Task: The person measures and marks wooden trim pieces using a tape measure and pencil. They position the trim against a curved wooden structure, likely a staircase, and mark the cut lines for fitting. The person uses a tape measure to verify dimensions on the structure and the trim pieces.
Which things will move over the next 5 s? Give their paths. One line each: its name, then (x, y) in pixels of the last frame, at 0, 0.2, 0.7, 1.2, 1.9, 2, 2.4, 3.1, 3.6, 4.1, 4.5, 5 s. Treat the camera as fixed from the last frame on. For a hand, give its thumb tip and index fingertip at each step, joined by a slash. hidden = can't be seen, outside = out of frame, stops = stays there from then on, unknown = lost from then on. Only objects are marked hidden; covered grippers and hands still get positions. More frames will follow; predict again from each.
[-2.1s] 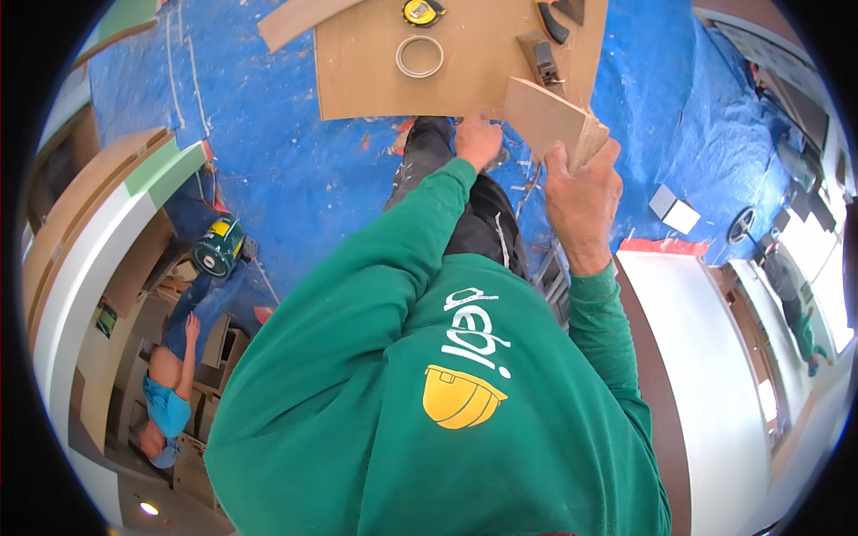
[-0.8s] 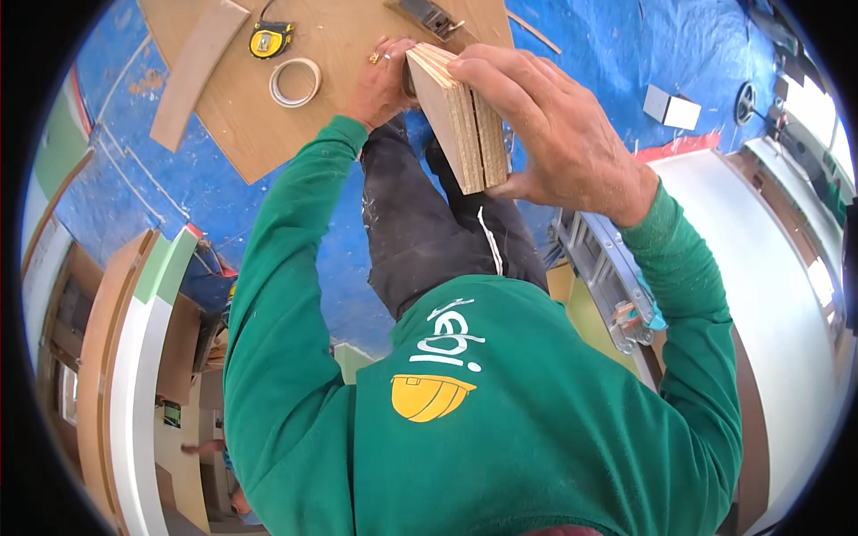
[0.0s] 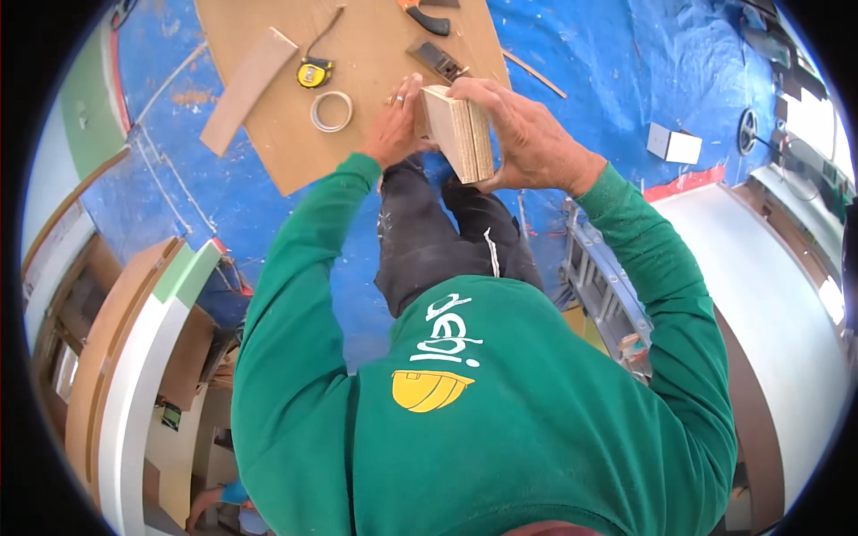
stack of curved plywood strips: (459, 131) (463, 136) (458, 138) (434, 133) (444, 127) (444, 128) (401, 61) (406, 102) (436, 109) (512, 199) (538, 202) (544, 181)
left hand: (437, 143)/(424, 82) (469, 163)/(444, 77) (468, 150)/(452, 86) (451, 153)/(429, 92) (457, 152)/(436, 92) (459, 150)/(436, 91) (446, 99)/(390, 52) (281, 121)/(334, 80) (285, 130)/(324, 82) (353, 173)/(387, 110) (547, 275)/(532, 217) (576, 318)/(548, 187)
right hand: (478, 173)/(456, 94) (474, 170)/(458, 90) (462, 170)/(460, 83) (429, 180)/(467, 132) (443, 168)/(471, 122) (449, 156)/(468, 120) (498, 165)/(513, 137) (548, 248)/(645, 210) (618, 235)/(628, 173) (628, 226)/(606, 188) (618, 212)/(593, 185) (585, 200)/(560, 180)

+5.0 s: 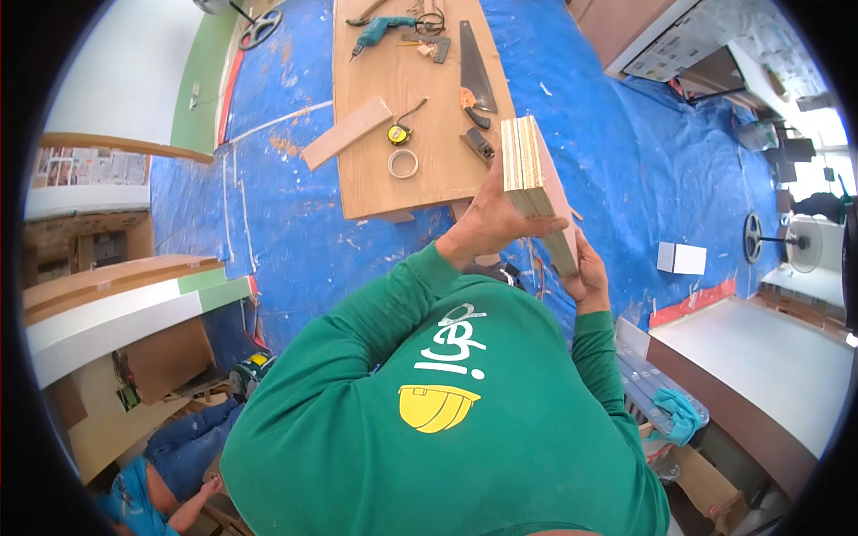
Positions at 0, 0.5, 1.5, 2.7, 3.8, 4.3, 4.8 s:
stack of curved plywood strips: (539, 185) (508, 168) (573, 118) outside outside outside outside
left hand: (560, 231)/(530, 149) (503, 135)/(496, 114) (546, 81)/(536, 88) outside outside outside outside
right hand: (580, 233)/(560, 221) (586, 230)/(572, 221) (828, 312)/(822, 309) outside outside outside outside

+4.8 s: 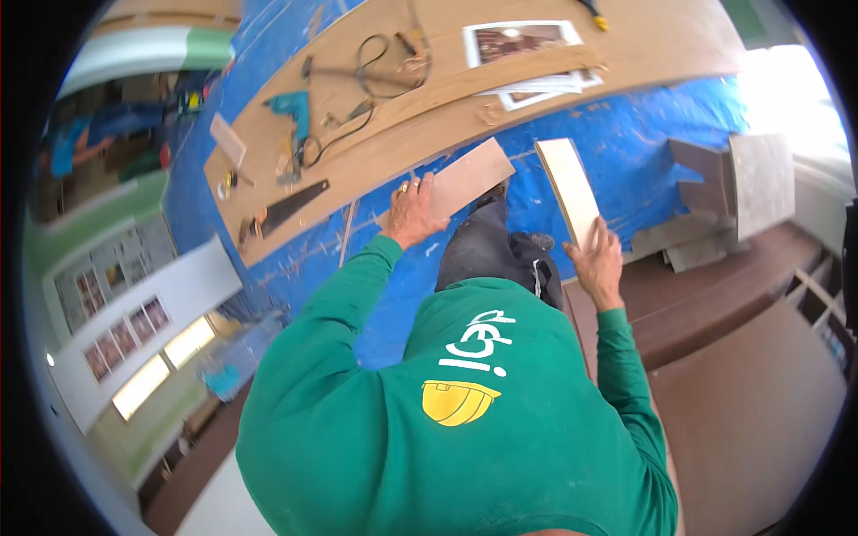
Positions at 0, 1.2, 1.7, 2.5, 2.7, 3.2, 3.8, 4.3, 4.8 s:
stack of curved plywood strips: (453, 184) (425, 138) (425, 138) (425, 138) (425, 138) (425, 138) (425, 138) (425, 138) hidden
curved plywood strip: (570, 192) (512, 36) stops
yellow pencil: hidden hidden hidden (300, 151) (308, 159) (345, 190) (475, 256) (580, 313) (533, 289)
small plywood block: (282, 165) hidden hidden (297, 158) (300, 178) (311, 236) (399, 223) (509, 212) (574, 234)
left hand: (445, 222)/(427, 173) (361, 446)/(370, 444) (325, 524)/(346, 521) (296, 163)/(289, 160) (285, 162)/(281, 161) (311, 236)/(312, 225) (357, 217)/(354, 205) (503, 219)/(510, 210) (573, 241)/(579, 230)
right hand: (567, 247)/(601, 218) (587, 252)/(594, 245) (516, 242)/(526, 238) (294, 145)/(294, 140) (291, 143)/(292, 141) (338, 208)/(342, 203) (417, 534)/(415, 491) (550, 314)/(559, 311) (525, 290)/(519, 291)

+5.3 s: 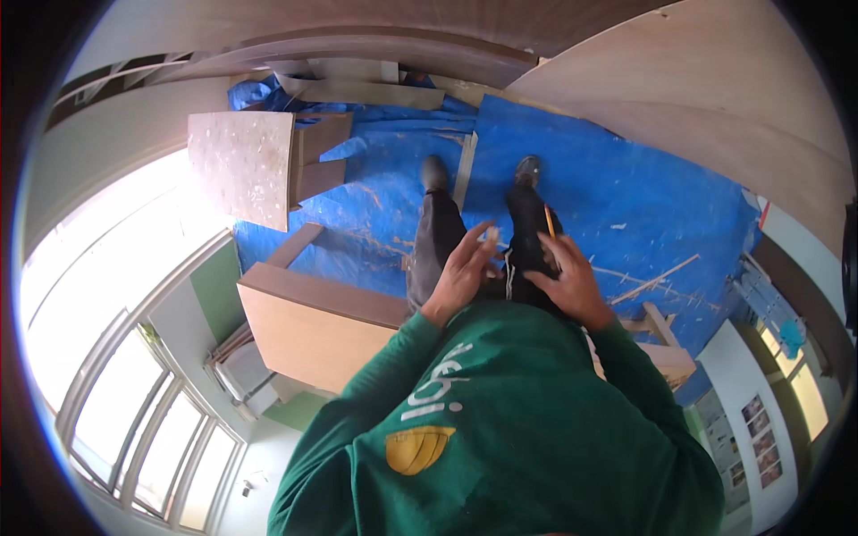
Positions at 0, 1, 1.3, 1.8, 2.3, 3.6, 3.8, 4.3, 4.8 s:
yellow pencil: (551, 225) (513, 113) (504, 122) (524, 116) (529, 119) (532, 117) (536, 117) (543, 75) (537, 70)
small plywood block: (491, 236) (507, 46) (518, 45) (516, 42) (526, 38) (531, 39) (532, 39) (525, 36) (523, 30)
left hand: (493, 245)/(493, 227) (498, 58)/(504, 34) (520, 52)/(518, 37) (504, 44)/(511, 25) (520, 58)/(523, 30) (524, 55)/(523, 32) (524, 53)/(522, 31) (515, 46)/(523, 28) (506, 42)/(517, 24)
right hand: (534, 273)/(542, 243) (503, 130)/(507, 120) (497, 139)/(498, 127) (518, 125)/(522, 117) (520, 124)/(525, 120) (522, 122)/(528, 119) (529, 122)/(534, 120) (533, 72)/(537, 66) (528, 69)/(531, 64)

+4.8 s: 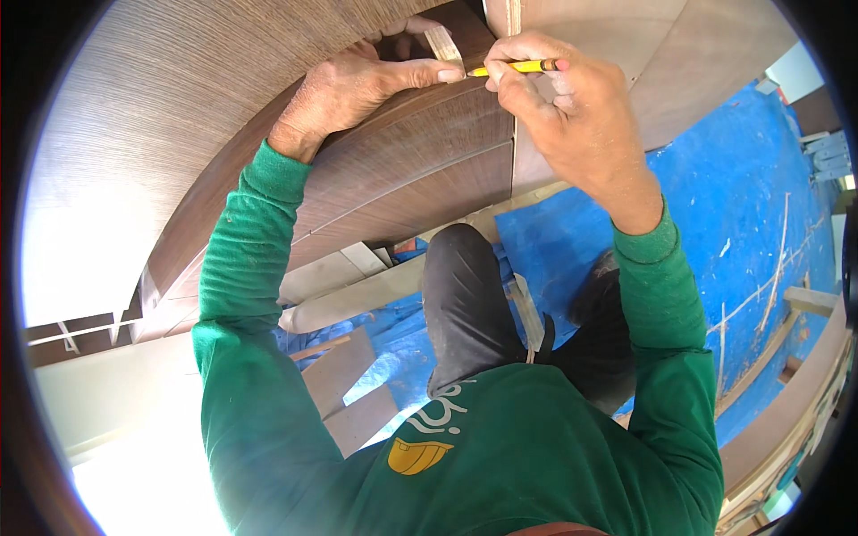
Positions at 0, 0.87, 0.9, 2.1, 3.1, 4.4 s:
yellow pencil: (517, 67) (546, 185) (546, 187) (549, 190) (542, 193) (535, 85)
small plywood block: (445, 48) (453, 38) (456, 36) (489, 31) (492, 42) (509, 39)
left hand: (438, 88)/(431, 53) (458, 63)/(448, 29) (466, 62)/(454, 26) (508, 56)/(474, 25) (492, 18)/(476, 24) (495, 42)/(505, 28)
right hand: (502, 78)/(498, 64) (536, 192)/(541, 186) (536, 192)/(541, 186) (539, 195)/(546, 191) (533, 196)/(541, 194) (513, 86)/(511, 64)

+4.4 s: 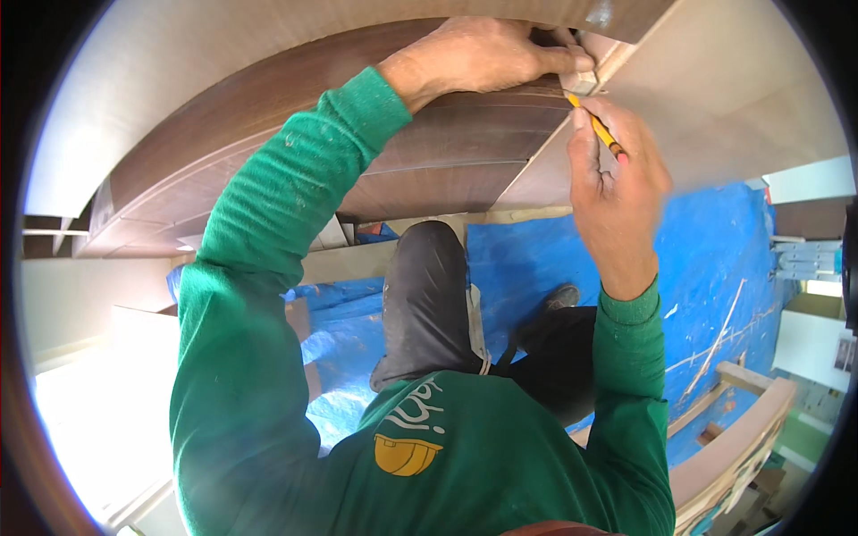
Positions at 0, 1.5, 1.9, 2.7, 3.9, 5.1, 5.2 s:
yellow pencil: (597, 127) (551, 206) (551, 217) (526, 223) (502, 229) (550, 215) (555, 214)
small plywood block: (578, 75) (555, 78) (510, 32) (522, 37) (551, 64) (517, 35) (509, 31)
left hand: (566, 72)/(575, 63) (545, 74)/(549, 55) (486, 54)/(486, 28) (474, 55)/(517, 40) (551, 67)/(540, 38) (491, 62)/(519, 42) (481, 45)/(509, 29)
right hand: (575, 119)/(586, 102) (540, 208)/(546, 204) (541, 219)/(550, 218) (521, 226)/(530, 226) (502, 232)/(512, 235) (504, 246)/(508, 241) (548, 215)/(548, 204)

